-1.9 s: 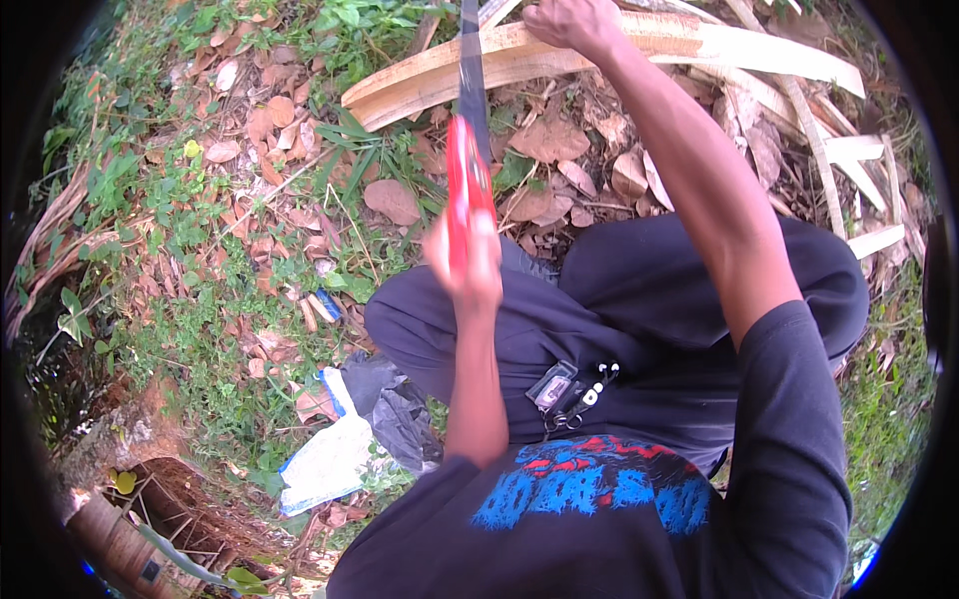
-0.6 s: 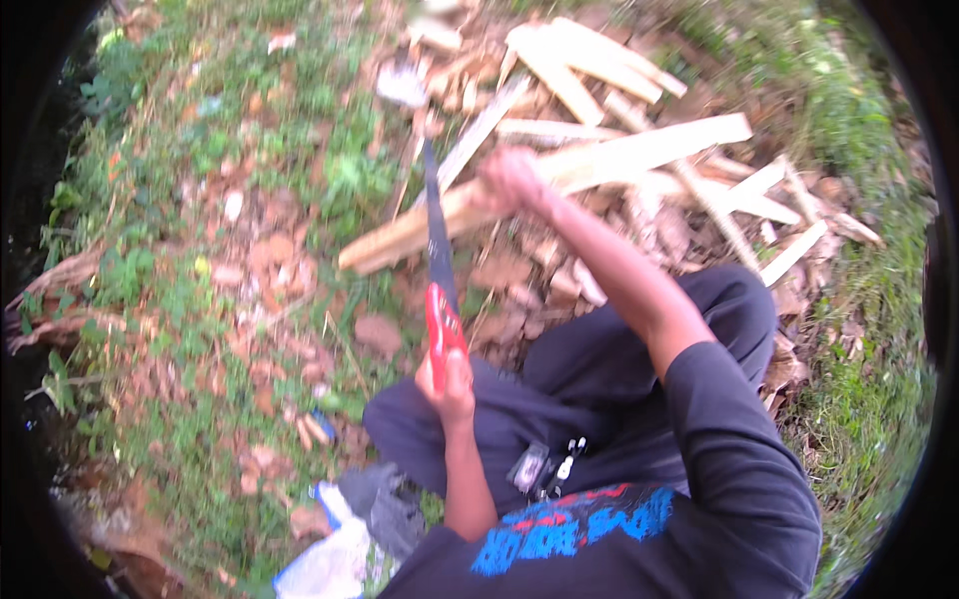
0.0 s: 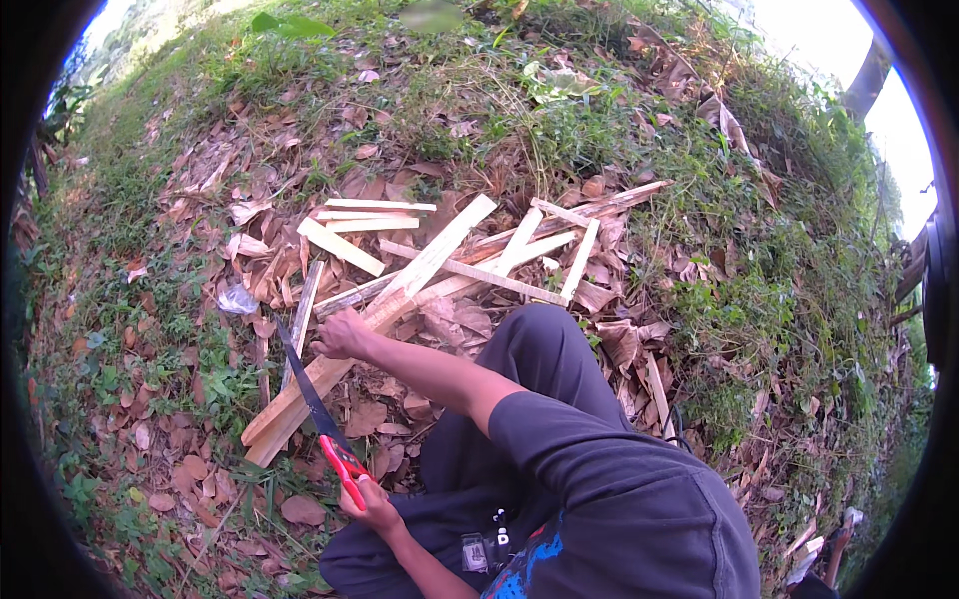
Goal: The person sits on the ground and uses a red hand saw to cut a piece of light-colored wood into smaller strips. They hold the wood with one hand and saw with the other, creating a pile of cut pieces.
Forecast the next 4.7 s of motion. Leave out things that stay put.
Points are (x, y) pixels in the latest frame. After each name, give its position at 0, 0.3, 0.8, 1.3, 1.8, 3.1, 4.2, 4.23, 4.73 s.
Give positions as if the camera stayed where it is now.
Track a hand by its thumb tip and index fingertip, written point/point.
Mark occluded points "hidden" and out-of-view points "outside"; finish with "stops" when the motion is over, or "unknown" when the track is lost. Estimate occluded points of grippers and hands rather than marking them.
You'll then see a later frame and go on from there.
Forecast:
hand saw with red handle: (325, 422) (325, 432) (324, 430) (325, 431) (324, 425) (322, 421) (338, 415) (337, 415) (315, 391)
left hand: (357, 478)/(357, 476) (361, 481)/(363, 480) (360, 481)/(361, 476) (367, 481)/(366, 476) (371, 480)/(374, 479) (366, 477)/(376, 485) (383, 469)/(387, 479) (385, 469)/(388, 480) (359, 447)/(362, 449)
right hand: (312, 351)/(333, 342) (309, 369)/(335, 356) (345, 382)/(327, 351) (354, 376)/(328, 350) (353, 378)/(340, 348) (346, 377)/(336, 345) (321, 334)/(357, 339) (321, 333)/(357, 339) (317, 336)/(348, 335)

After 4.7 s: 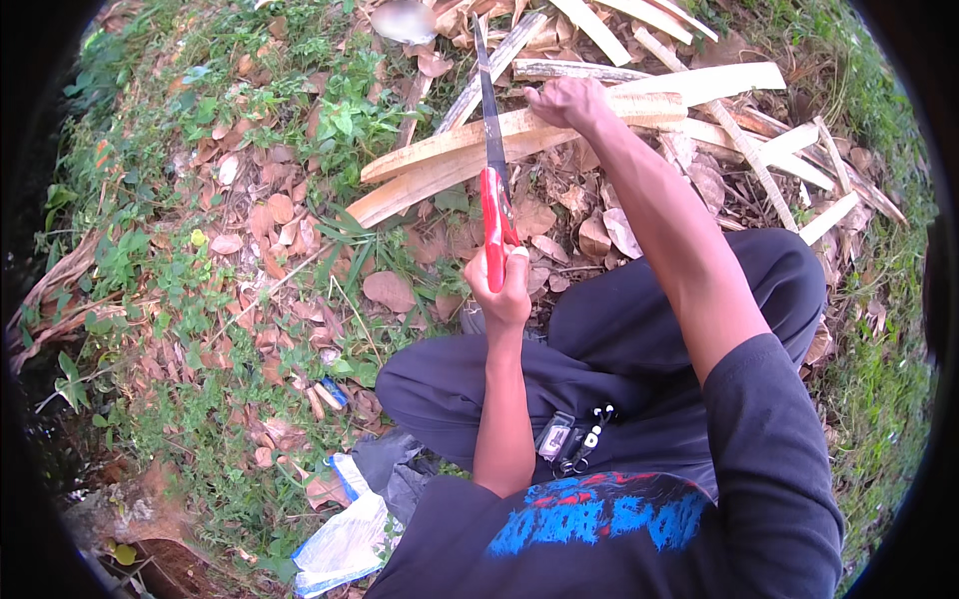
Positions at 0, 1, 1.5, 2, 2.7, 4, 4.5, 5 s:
hand saw with red handle: (494, 157) (516, 221) (502, 191) (511, 206) (513, 225) (504, 183) (513, 205) (500, 174)
left hand: (515, 254)/(517, 258) (535, 330)/(535, 331) (537, 282)/(531, 283) (533, 307)/(533, 312) (538, 334)/(535, 341) (525, 274)/(525, 268) (538, 300)/(538, 297) (512, 253)/(509, 243)
right hand: (519, 91)/(557, 108) (543, 90)/(563, 112) (519, 80)/(540, 98) (527, 85)/(550, 81) (531, 94)/(548, 116) (527, 106)/(541, 115) (526, 104)/(540, 113) (522, 100)/(533, 112)

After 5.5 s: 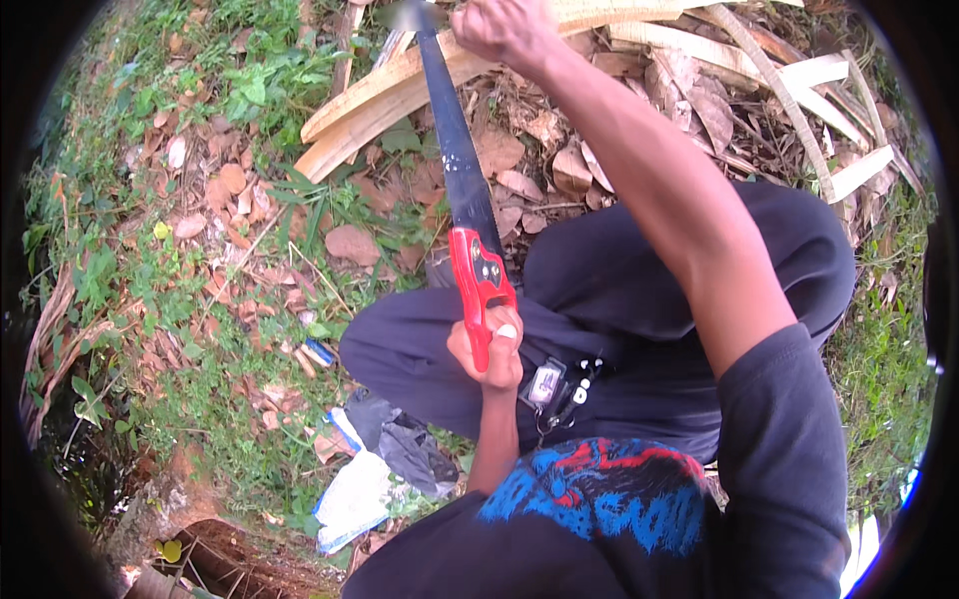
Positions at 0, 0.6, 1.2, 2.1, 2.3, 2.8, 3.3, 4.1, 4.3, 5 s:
hand saw with red handle: (468, 202) (431, 130) (429, 98) (424, 107) (423, 70) (458, 161) (265, 179) (321, 182) (379, 133) (423, 109)
curved wood piece with bark side: (479, 36) (466, 46) (460, 48) (459, 47) (474, 33) (472, 42) (460, 49) (461, 41) stops
left hand: (507, 335)/(503, 327) (472, 261)/(462, 269) (468, 241)/(444, 225) (453, 197)/(456, 210) (469, 295)/(466, 301) (496, 261)/(493, 270) (312, 302)/(320, 316) (390, 287)/(390, 292) (436, 241)/(441, 255) (469, 220)/(471, 230)
right hand: (467, 13)/(487, 25) (455, 28)/(476, 43) (457, 23)/(476, 36) (459, 26)/(480, 40) (461, 15)/(481, 24) (465, 17)/(491, 38) (459, 42)/(493, 27) (482, 71)/(472, 5) (494, 78)/(480, 15) (450, 18)/(500, 26)

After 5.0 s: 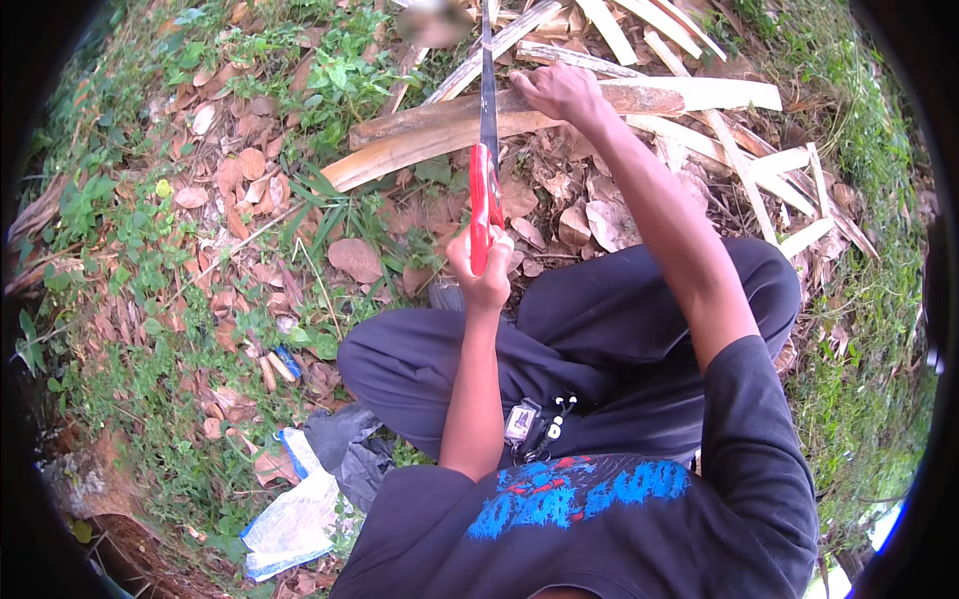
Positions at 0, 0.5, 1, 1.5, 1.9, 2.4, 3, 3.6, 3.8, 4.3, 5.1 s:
hand saw with red handle: (487, 138) (496, 137) (500, 162) (481, 116) (494, 178) (483, 161) (469, 185) (483, 195) (476, 165) (478, 171) (463, 153)
curved wood piece with bark side: (515, 102) (518, 100) (521, 100) (514, 102) (534, 101) (522, 106) (523, 108) (521, 111) (490, 86) (521, 97) (519, 100)
left hand: (498, 239)/(497, 249) (511, 231)/(510, 240) (517, 251)/(519, 263) (492, 213)/(493, 215) (505, 274)/(503, 247) (488, 243)/(488, 228) (474, 219)/(463, 191) (483, 268)/(483, 271) (477, 261)/(471, 263) (464, 293)/(462, 301) (468, 273)/(463, 282)
right hand: (513, 77)/(544, 95) (529, 73)/(543, 96) (525, 69)/(543, 92) (519, 80)/(532, 97) (531, 72)/(538, 84) (516, 87)/(527, 99) (518, 81)/(525, 97) (513, 82)/(518, 96) (523, 71)/(532, 80) (510, 78)/(536, 96) (526, 114)/(521, 81)

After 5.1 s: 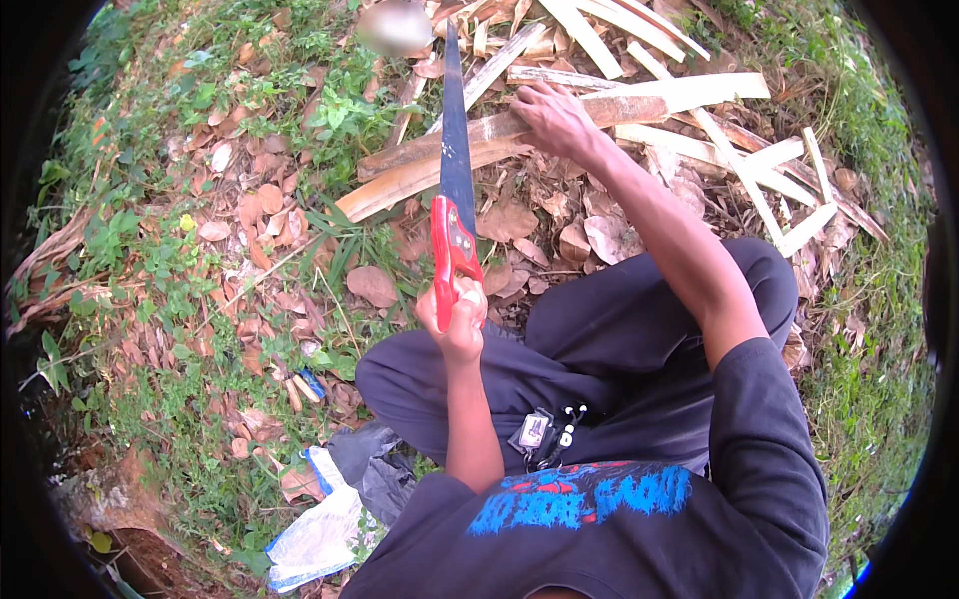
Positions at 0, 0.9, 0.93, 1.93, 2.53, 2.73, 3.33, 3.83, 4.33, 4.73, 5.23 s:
hand saw with red handle: (456, 183) (482, 181) (481, 183) (485, 202) (482, 206) (475, 188) (484, 195) (470, 133) (480, 187) (468, 120) (488, 176)
left hand: (468, 294)/(464, 302) (499, 287)/(498, 293) (499, 288)/(499, 294) (494, 261)/(497, 245) (501, 291)/(498, 287) (500, 317)/(500, 307) (490, 299)/(478, 283) (481, 228)/(477, 222) (481, 253)/(480, 243) (487, 203)/(487, 209) (489, 234)/(493, 239)
right hand: (521, 137)/(513, 106) (519, 98)/(536, 113) (519, 97)/(536, 114) (521, 96)/(530, 104) (516, 99)/(524, 110) (513, 101)/(522, 110) (515, 97)/(522, 106) (514, 95)/(521, 98) (514, 98)/(521, 106) (515, 105)/(528, 114) (521, 98)/(533, 106)

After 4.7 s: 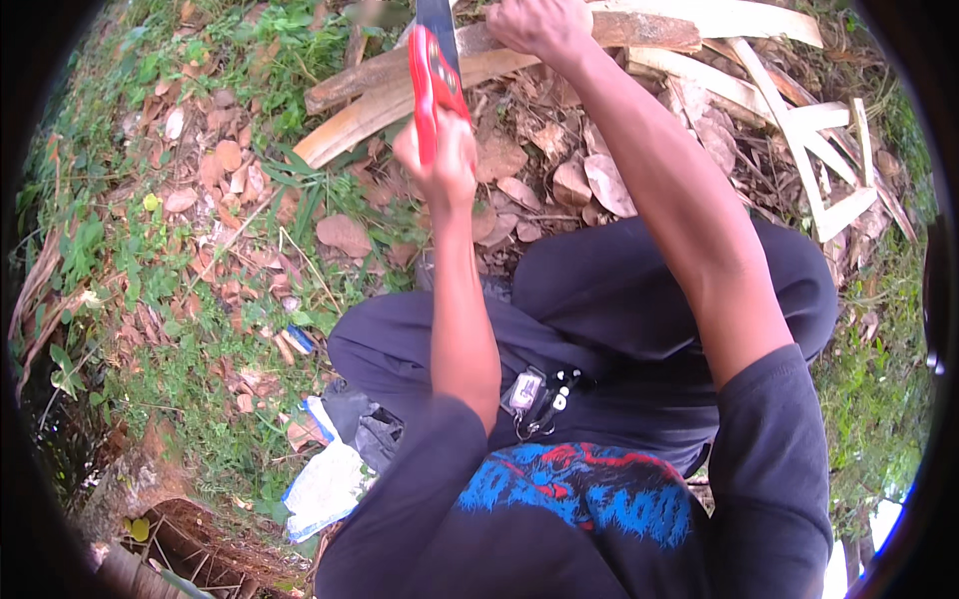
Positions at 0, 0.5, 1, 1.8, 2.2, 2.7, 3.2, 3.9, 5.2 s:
hand saw with red handle: (436, 39) (465, 108) (463, 95) (421, 166) (367, 151) (327, 152) (419, 121) (451, 114) (470, 136)
left hand: (465, 141)/(465, 148) (467, 182)/(472, 187) (479, 178)/(485, 178) (422, 291)/(423, 301) (384, 287)/(381, 288) (395, 262)/(394, 265) (454, 238)/(456, 245) (469, 237)/(491, 218) (495, 238)/(502, 236)
right hand: (505, 16)/(523, 25) (513, 7)/(529, 17) (517, 6)/(531, 15) (515, 0)/(533, 8) outside/(543, 1) (520, 43)/(530, 2) (512, 37)/(532, 11) (525, 2)/(554, 10) outside/(534, 10)

